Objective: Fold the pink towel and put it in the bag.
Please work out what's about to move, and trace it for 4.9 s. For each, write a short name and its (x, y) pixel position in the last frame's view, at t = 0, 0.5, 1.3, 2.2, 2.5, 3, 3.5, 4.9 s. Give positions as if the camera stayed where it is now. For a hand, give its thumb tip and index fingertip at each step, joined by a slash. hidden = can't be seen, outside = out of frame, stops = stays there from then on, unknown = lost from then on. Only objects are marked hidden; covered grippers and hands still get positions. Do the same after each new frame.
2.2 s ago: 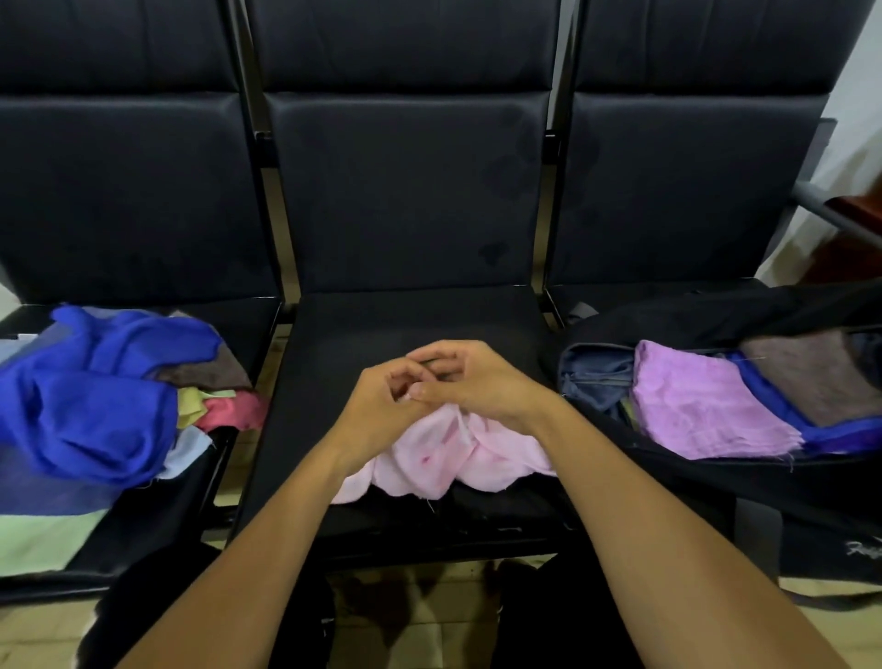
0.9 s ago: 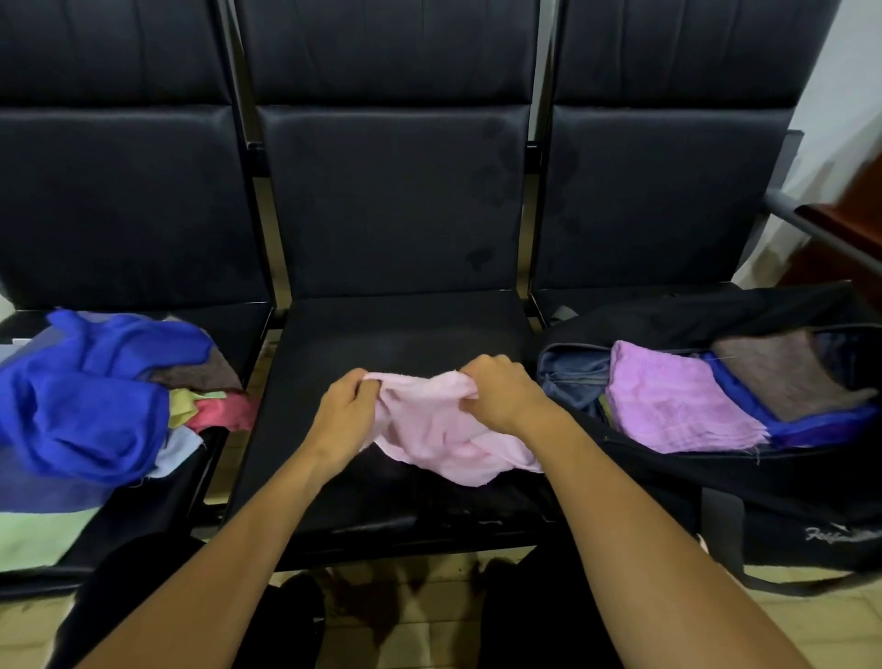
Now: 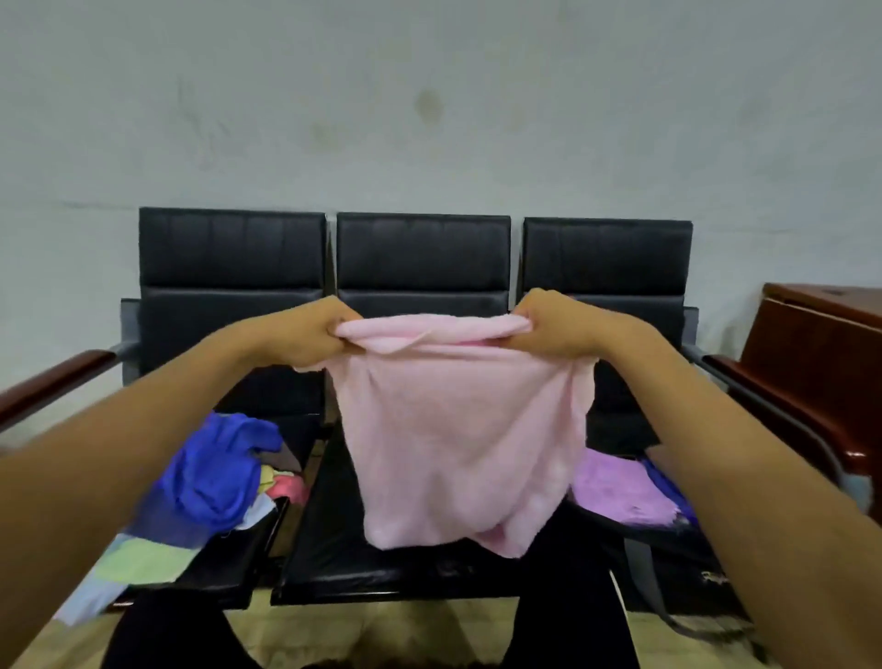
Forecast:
light pink towel: (455, 428) (432, 447) (408, 468) (417, 353) (404, 482) (411, 512) (410, 527) (411, 527)
left hand: (347, 351)/(363, 367) (358, 397)/(354, 384) (330, 479)/(331, 477) (347, 358)/(346, 354) (369, 491)/(333, 487) (371, 506)/(349, 509) (354, 522)/(353, 519) (340, 460)/(337, 469)
right hand: (491, 342)/(530, 357) (505, 384)/(501, 374) (497, 438)/(487, 444) (488, 347)/(487, 346) (472, 490)/(482, 477) (462, 496)/(486, 497) (482, 513)/(475, 512) (488, 466)/(488, 467)

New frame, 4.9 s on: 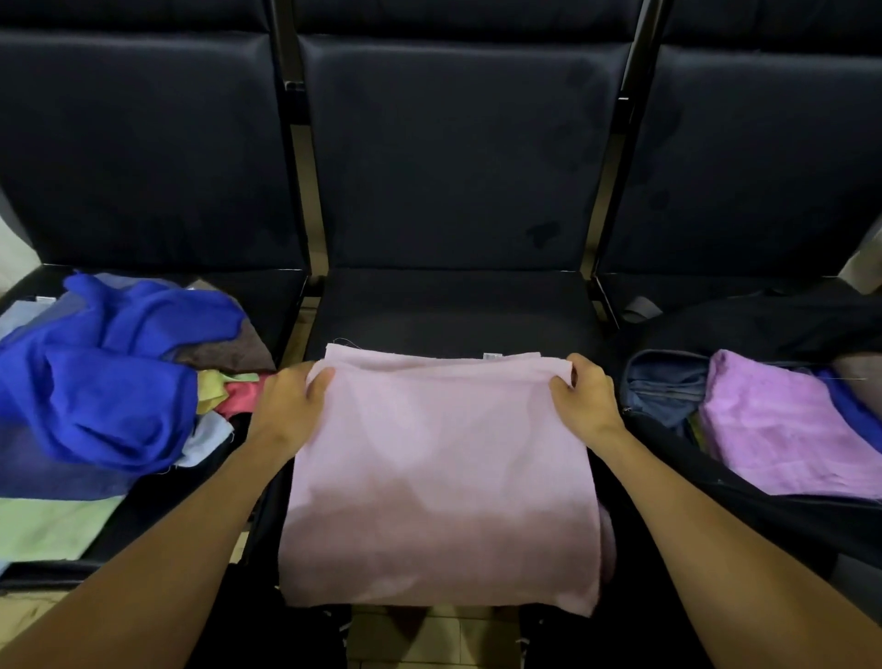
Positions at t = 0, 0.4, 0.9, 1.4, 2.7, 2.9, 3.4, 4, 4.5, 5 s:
light pink towel: (444, 476) (440, 473) (440, 469) (441, 468) (460, 529) (456, 564) (483, 581) (494, 646) (463, 663) (482, 588)
left hand: (326, 367)/(325, 376) (342, 361)/(338, 353) (348, 365)/(348, 367) (322, 349)/(318, 345) (281, 434)/(300, 440) (267, 428)/(282, 426) (412, 490)/(415, 460) (476, 505)/(485, 475) (486, 515)/(457, 518) (408, 488)/(399, 493)
right hand: (565, 380)/(567, 387) (531, 367)/(532, 366) (512, 376)/(522, 374) (545, 351)/(543, 342) (657, 420)/(611, 434) (665, 422)/(618, 428) (548, 465)/(553, 479) (496, 499)/(469, 475) (465, 546)/(456, 508) (543, 465)/(548, 470)

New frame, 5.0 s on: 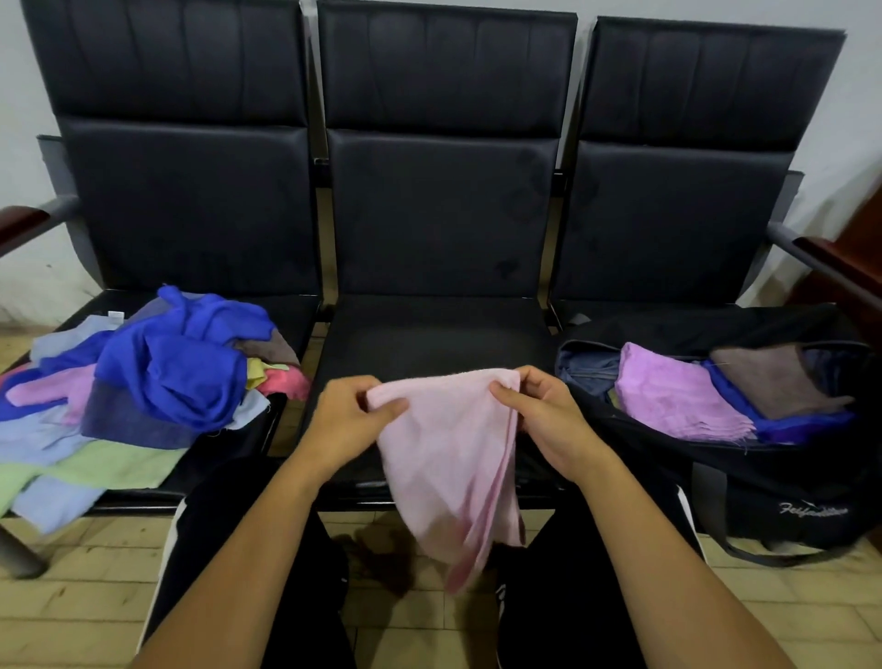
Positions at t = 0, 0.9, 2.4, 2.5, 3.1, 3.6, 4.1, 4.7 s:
light pink towel: (452, 462) (403, 452) (472, 406) (465, 438) (442, 413) (441, 399) (497, 404) (654, 385)
left hand: (406, 401)/(400, 405) (366, 350)/(398, 352) (392, 388)/(403, 375) (385, 383)/(398, 366) (381, 360)/(406, 376) (404, 381)/(400, 348) (474, 400)/(456, 350) (636, 373)/(618, 318)
right hand: (489, 387)/(492, 390) (432, 479)/(417, 443) (496, 387)/(487, 379) (506, 376)/(515, 372) (499, 374)/(486, 382) (495, 367)/(483, 349) (531, 369)/(537, 336) (692, 376)/(706, 347)

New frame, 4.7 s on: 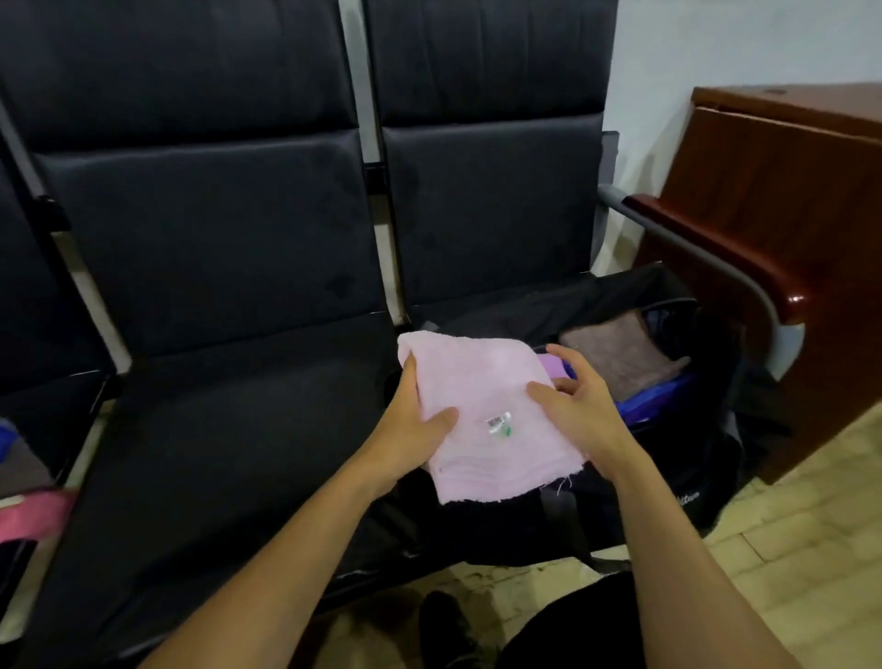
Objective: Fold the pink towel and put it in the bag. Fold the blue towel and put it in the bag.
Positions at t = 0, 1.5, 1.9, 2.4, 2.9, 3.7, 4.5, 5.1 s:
light pink towel: (485, 414) (533, 391) stops
bright blue towel: (6, 439) (6, 439) (6, 439) (6, 439) outside (301, 455) (327, 484) (322, 495)
left hand: (459, 406)/(432, 341) (224, 437)/(234, 432) (41, 512)/(41, 505) outside outside (91, 451)/(105, 429) (215, 427)/(233, 408) (223, 435)/(226, 423)
right hand: (528, 389)/(538, 351) (238, 417)/(240, 397) (40, 524)/(11, 488) outside outside (146, 441)/(151, 416) (240, 403)/(258, 418) (256, 420)/(252, 420)

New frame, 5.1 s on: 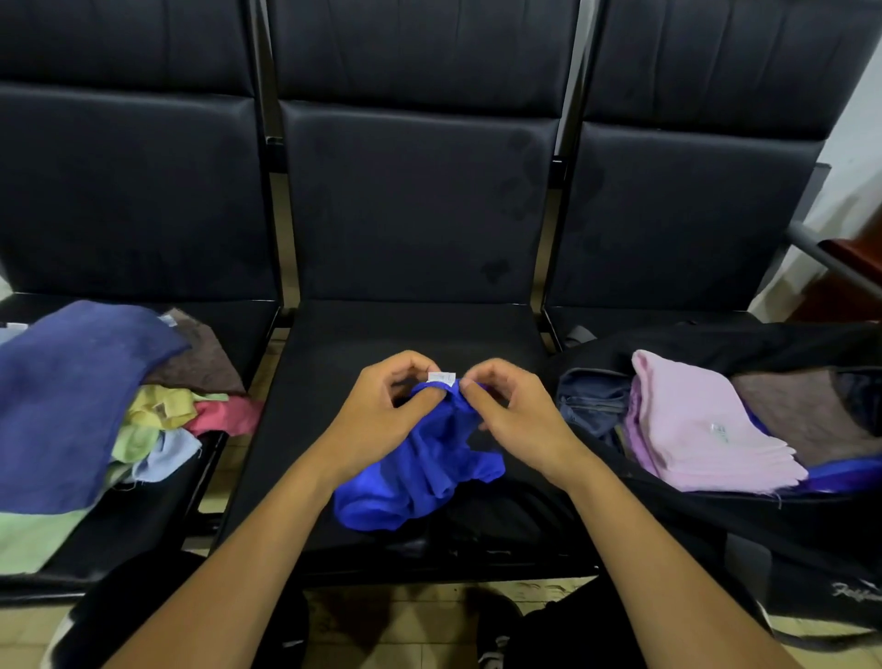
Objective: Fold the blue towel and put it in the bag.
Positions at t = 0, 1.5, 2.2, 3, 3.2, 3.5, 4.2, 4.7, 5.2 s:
bright blue towel: (418, 462) (432, 415) (399, 347) (389, 492) (392, 487) (391, 473) (393, 461) stops
left hand: (442, 392)/(448, 382) (325, 401)/(327, 409) (249, 329)/(261, 287) (271, 513)/(266, 544) (291, 484)/(267, 512) (317, 447)/(323, 452) (295, 433)/(293, 437) (312, 408)/(314, 410) (309, 421)/(303, 420)
right hand: (461, 384)/(457, 384) (537, 358)/(528, 359) (537, 311)/(528, 297) (498, 464)/(504, 480) (497, 455)/(501, 470) (472, 431)/(477, 446) (474, 436)/(482, 445) (485, 417)/(487, 421) (477, 429)/(479, 427)

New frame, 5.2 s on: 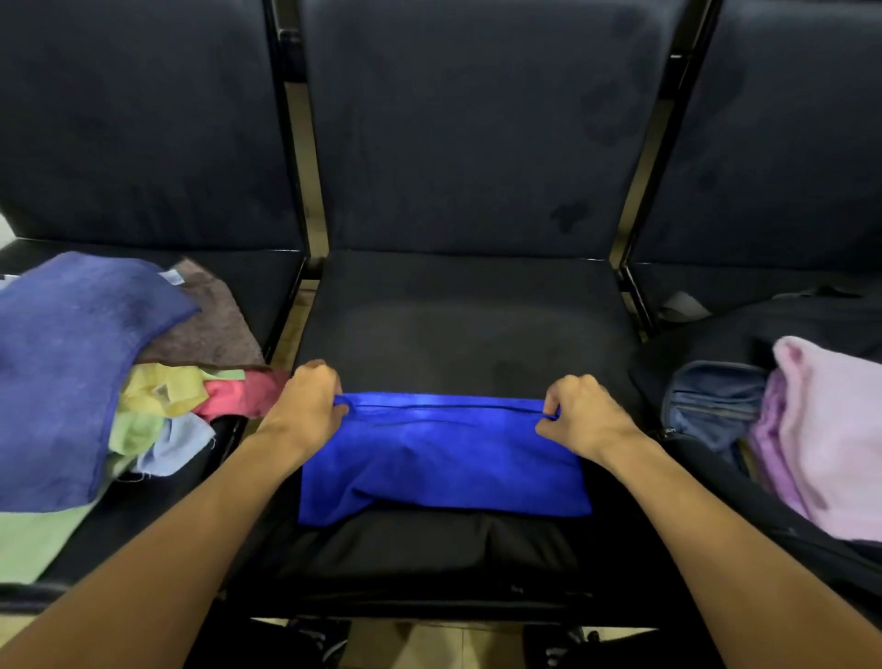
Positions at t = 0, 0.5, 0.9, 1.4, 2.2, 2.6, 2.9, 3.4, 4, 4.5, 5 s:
bright blue towel: (444, 452) (451, 421) (470, 456) (491, 490) (476, 482) (487, 471) (497, 525) (502, 571) (487, 583) (484, 550) (494, 502)
left hand: (341, 404)/(335, 403) (329, 391)/(322, 388) (309, 416)/(304, 407) (271, 413)/(264, 408) (226, 397)/(228, 362) (254, 390)/(262, 381) (350, 418)/(359, 411) (497, 490)/(515, 444) (488, 476)/(503, 466) (494, 498)/(497, 452) (414, 411)/(426, 412)
right hand: (546, 423)/(549, 421) (587, 397)/(592, 403) (639, 424)/(638, 425) (690, 440)/(704, 435) (705, 429)/(711, 407) (708, 402)/(678, 422) (637, 410)/(625, 416) (529, 442)/(504, 424) (518, 473)/(480, 463) (529, 459)/(524, 498) (598, 411)/(602, 460)

